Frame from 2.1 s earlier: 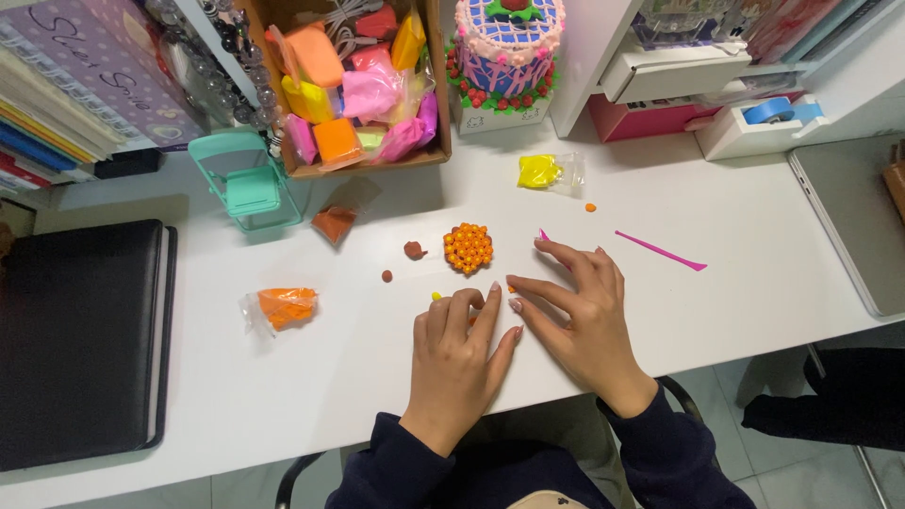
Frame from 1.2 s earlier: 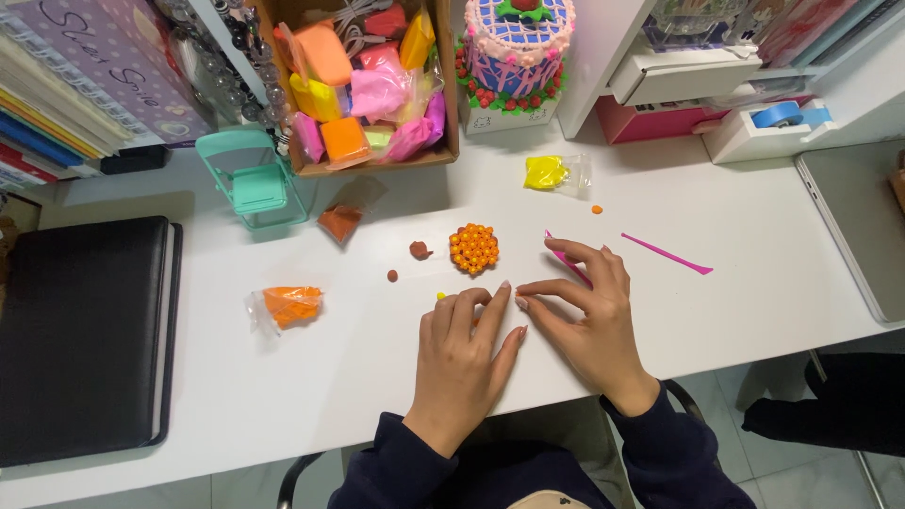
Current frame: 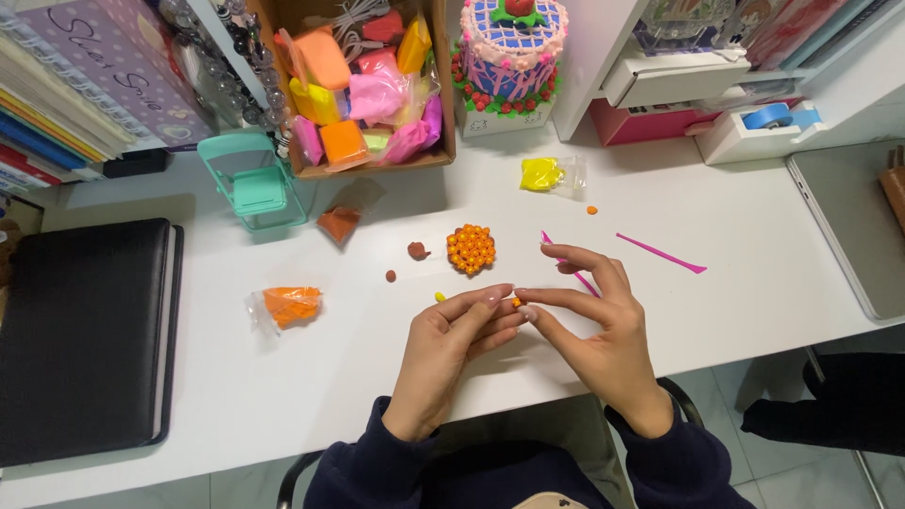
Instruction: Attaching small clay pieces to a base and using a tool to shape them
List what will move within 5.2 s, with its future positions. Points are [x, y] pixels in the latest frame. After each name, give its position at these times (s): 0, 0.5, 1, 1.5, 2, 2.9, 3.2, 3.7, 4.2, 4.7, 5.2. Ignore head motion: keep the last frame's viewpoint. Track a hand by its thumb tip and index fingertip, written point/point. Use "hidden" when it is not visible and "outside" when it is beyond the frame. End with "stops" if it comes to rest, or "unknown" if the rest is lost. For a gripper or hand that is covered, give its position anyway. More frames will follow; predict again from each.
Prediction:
small orange clay piece: [516, 301] [521, 311] [518, 308] [517, 319] [519, 320] [519, 321] [520, 322] [502, 301] [503, 311] stops
pink sculpting tool with a blade and rounded end: [573, 269] [573, 269] [573, 269] [573, 269] [573, 269] [573, 269] [573, 269] [579, 266] [579, 255] [565, 246] [578, 275]
left hand: [492, 298]/[509, 290] [512, 306]/[516, 292] [502, 300]/[510, 282] [513, 314]/[511, 289] [509, 312]/[514, 285] [513, 321]/[510, 284] [510, 319]/[517, 297] [508, 317]/[499, 287] [513, 327]/[508, 296] stops
right hand: [529, 307]/[521, 291] [516, 314]/[520, 298] [521, 308]/[521, 299] [520, 321]/[522, 296] [518, 322]/[521, 308] [518, 326]/[520, 317] [553, 305]/[553, 268] [585, 282]/[575, 264] [591, 260]/[583, 245] [561, 255]/[544, 230] [581, 262]/[545, 260]

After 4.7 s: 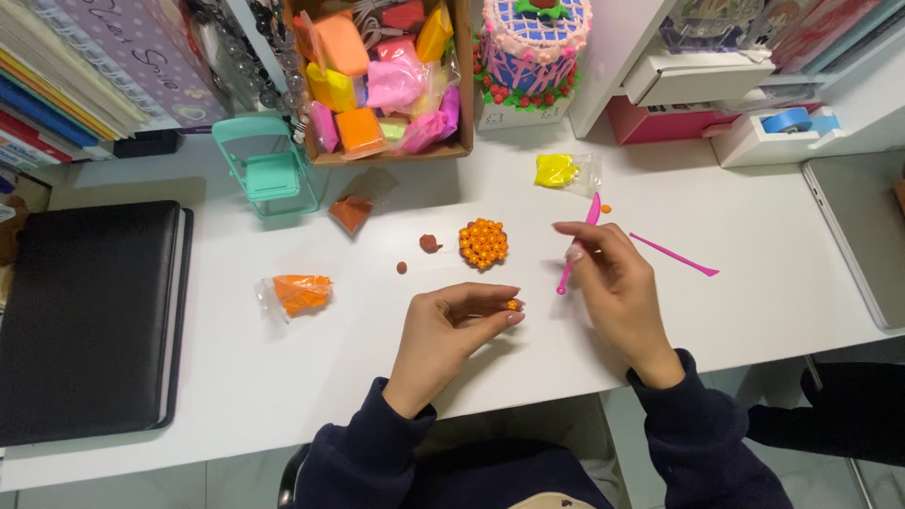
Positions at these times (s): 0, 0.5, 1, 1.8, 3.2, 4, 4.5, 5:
pink sculpting tool with a blade and rounded end: [580, 243] [592, 273] [577, 293] [576, 293] [573, 295] [568, 325] stops
right hand: [575, 253]/[559, 227] [595, 260]/[558, 257] [578, 280]/[543, 304] [573, 279]/[541, 305] [570, 280]/[538, 306] [562, 317]/[529, 317] stops

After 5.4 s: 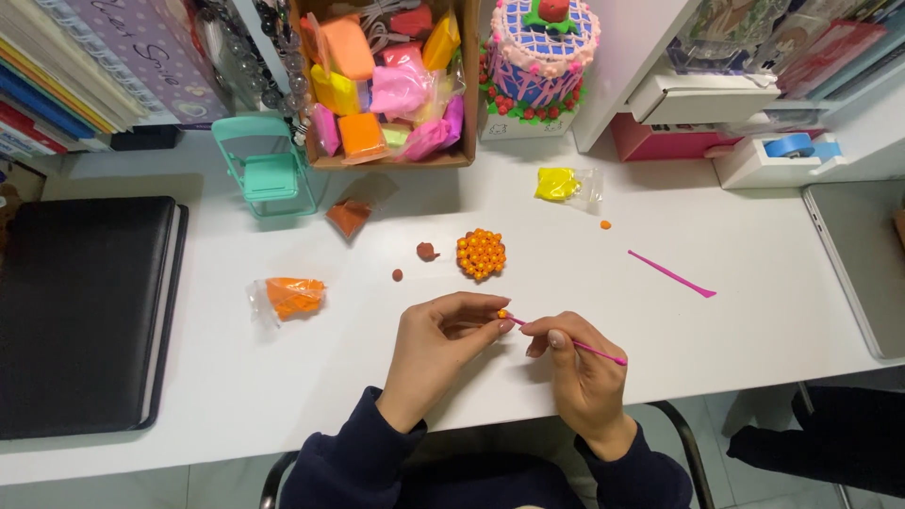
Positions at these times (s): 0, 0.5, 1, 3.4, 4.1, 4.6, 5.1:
small orange clay piece: [502, 314] [502, 317] [504, 316] [526, 295] [519, 306] [512, 302] [505, 297]
pink sculpting tool with a blade and rounded end: [564, 339] [565, 343] [566, 342] [571, 313] [598, 312] [574, 307] [603, 315]
left hand: [513, 325]/[510, 307] [511, 327]/[509, 308] [512, 330]/[507, 300] outside [507, 276]/[532, 280] [510, 297]/[524, 303] [500, 280]/[516, 288]
right hand: [560, 332]/[528, 330] [561, 336]/[528, 333] [565, 336]/[529, 334] [596, 420]/[591, 450] [603, 301]/[558, 317] [576, 298]/[535, 314] [608, 302]/[564, 308]

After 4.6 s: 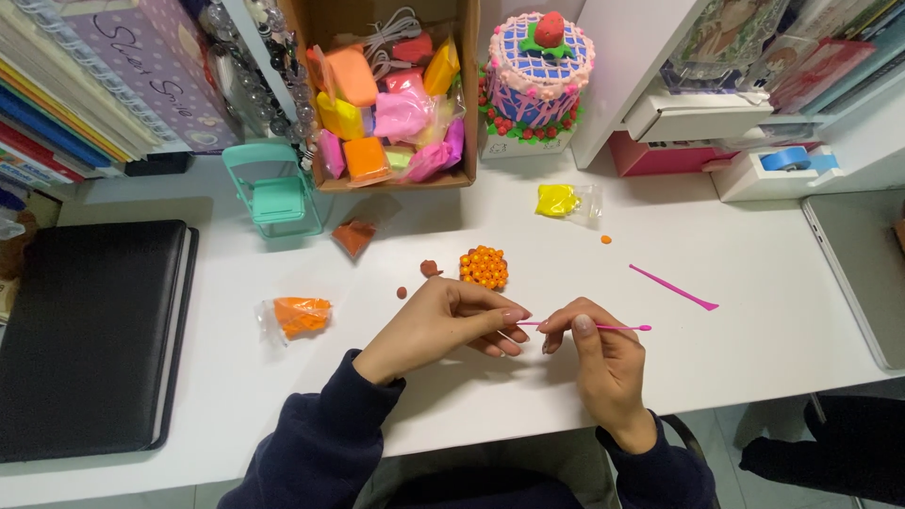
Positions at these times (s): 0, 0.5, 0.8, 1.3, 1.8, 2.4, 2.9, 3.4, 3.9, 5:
pink sculpting tool with a blade and rounded end: [583, 325] [611, 333] [582, 349] [579, 350] [578, 349] [583, 352] stops
left hand: [519, 316]/[532, 320] [509, 299]/[524, 306] [515, 334]/[522, 307] [519, 333]/[525, 313] [520, 333]/[526, 313] [518, 354]/[526, 306] [521, 357]/[533, 332] [518, 349]/[528, 323] stops
right hand: [584, 316]/[543, 331] [616, 320]/[572, 326] [588, 345]/[546, 340] [580, 345]/[541, 340] [578, 344]/[540, 340] [588, 344]/[544, 343] [587, 345]/[540, 349] [595, 349]/[547, 349] stops

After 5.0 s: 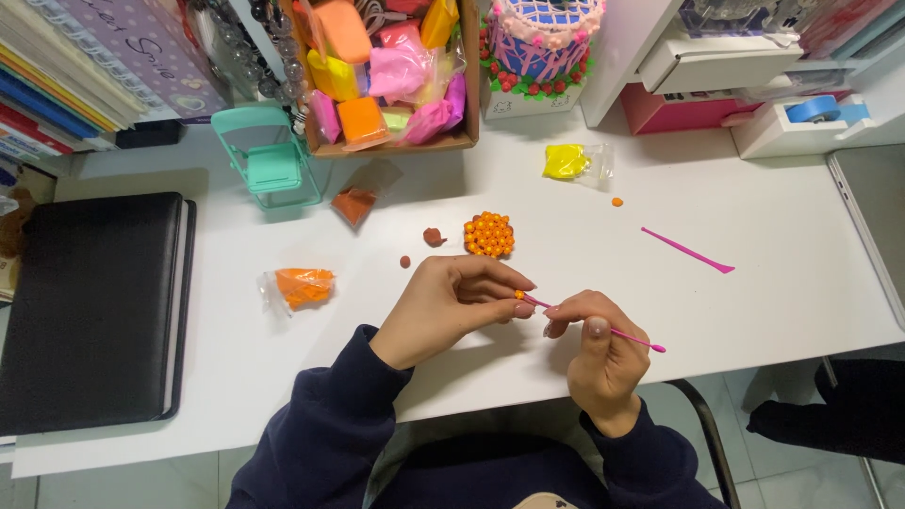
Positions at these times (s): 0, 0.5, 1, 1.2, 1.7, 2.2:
left hand: [529, 310]/[534, 289] [529, 320]/[535, 282] [525, 331]/[540, 301] [525, 327]/[536, 299] stops

